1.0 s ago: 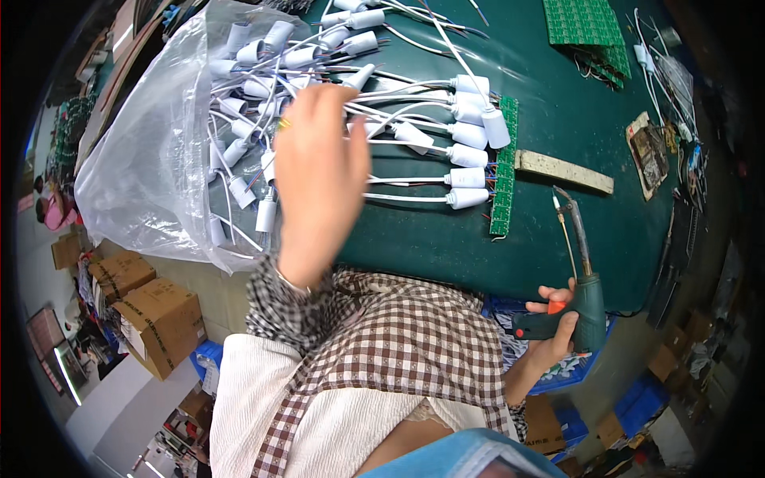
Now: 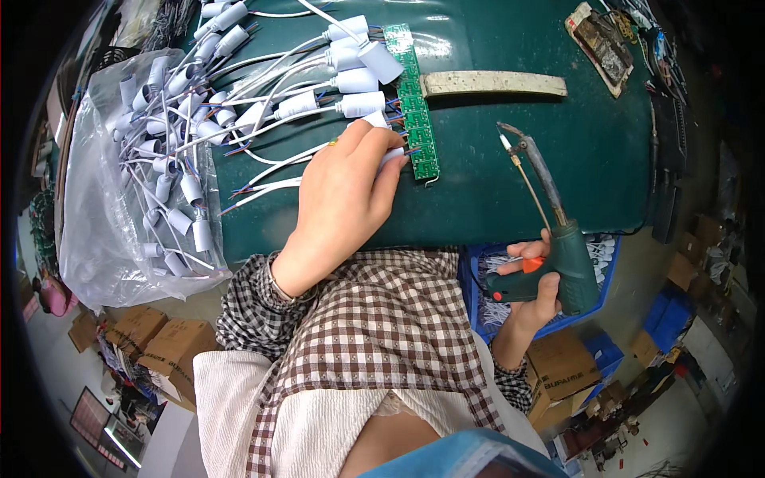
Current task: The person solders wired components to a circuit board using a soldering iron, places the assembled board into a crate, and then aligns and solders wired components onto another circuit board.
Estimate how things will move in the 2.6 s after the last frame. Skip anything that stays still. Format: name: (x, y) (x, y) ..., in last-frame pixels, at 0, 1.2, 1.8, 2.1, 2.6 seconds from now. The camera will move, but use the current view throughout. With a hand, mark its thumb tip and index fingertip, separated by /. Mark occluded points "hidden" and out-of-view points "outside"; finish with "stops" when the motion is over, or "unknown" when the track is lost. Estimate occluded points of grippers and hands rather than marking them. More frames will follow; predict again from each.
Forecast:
green soldering gun: (567, 251) (543, 247) (520, 252) (507, 249) (500, 247)
right hand: (554, 274)/(545, 226) (526, 281)/(520, 230) (491, 292)/(488, 261) (473, 289)/(481, 263) (465, 286)/(477, 257)

